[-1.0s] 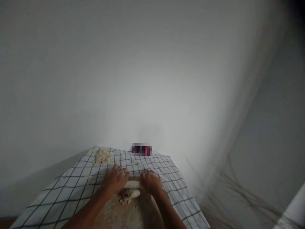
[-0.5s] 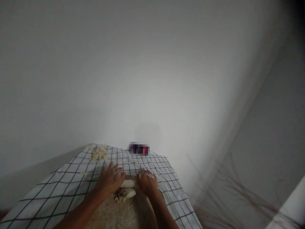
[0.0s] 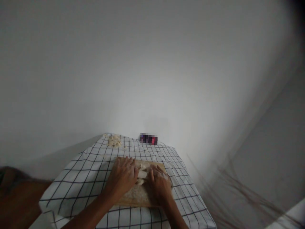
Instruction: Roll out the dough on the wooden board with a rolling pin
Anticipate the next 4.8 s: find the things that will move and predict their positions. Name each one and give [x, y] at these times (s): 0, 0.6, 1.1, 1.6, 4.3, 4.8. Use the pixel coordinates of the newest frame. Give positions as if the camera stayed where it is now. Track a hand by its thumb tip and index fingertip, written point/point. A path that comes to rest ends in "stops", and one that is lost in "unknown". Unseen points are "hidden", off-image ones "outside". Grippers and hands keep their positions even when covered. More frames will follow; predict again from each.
wooden rolling pin: [142, 174] [142, 175] [141, 167] [140, 167] [139, 161] [139, 160]
lump of dough: [141, 180] [141, 179] [138, 171] stops
left hand: [135, 169]/[136, 163] [135, 168]/[137, 161] [135, 161]/[136, 160] unknown

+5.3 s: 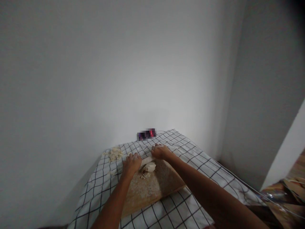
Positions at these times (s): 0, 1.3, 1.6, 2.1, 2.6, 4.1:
wooden rolling pin: [146, 161] [151, 176] [153, 179] [151, 172] [149, 166] [148, 160]
left hand: [138, 157]/[137, 158] [143, 181]/[145, 170] [144, 185]/[148, 172] [143, 171]/[144, 164] [140, 161]/[140, 164] [139, 161]/[140, 161]
right hand: [153, 151]/[153, 151] [160, 168]/[161, 171] [161, 170]/[160, 171] [159, 164]/[158, 164] [157, 156]/[157, 157] [155, 153]/[154, 154]

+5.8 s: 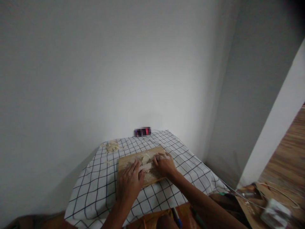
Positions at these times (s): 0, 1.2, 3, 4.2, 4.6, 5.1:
wooden rolling pin: [147, 167] [149, 171] [145, 155] stops
right hand: [154, 158]/[154, 161] [155, 160]/[154, 162] [150, 148]/[151, 152] stops

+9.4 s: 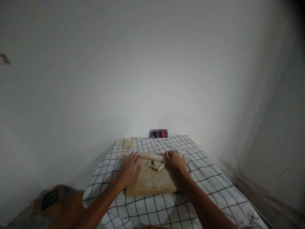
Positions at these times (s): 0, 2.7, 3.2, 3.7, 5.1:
wooden rolling pin: [159, 158] [172, 149] [165, 153] [158, 163] [158, 157]
left hand: [140, 164]/[141, 157] [162, 164]/[163, 157] [135, 142]/[139, 139] [150, 159]/[151, 157] [151, 151]/[149, 147]
right hand: [167, 151]/[168, 156] [180, 144]/[175, 153] [173, 152]/[172, 152] [167, 156]/[167, 159] [167, 151]/[165, 150]

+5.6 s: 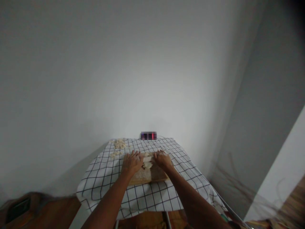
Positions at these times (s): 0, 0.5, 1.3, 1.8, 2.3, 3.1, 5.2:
wooden rolling pin: [148, 159] [148, 163] [150, 165] [147, 158] stops
left hand: [141, 157]/[141, 153] [142, 162]/[143, 158] [143, 164]/[143, 158] [142, 152]/[141, 150] [142, 146]/[140, 146] [141, 148]/[140, 147] unknown
right hand: [156, 155]/[154, 157] [157, 163]/[156, 162] [157, 160]/[156, 160] unknown

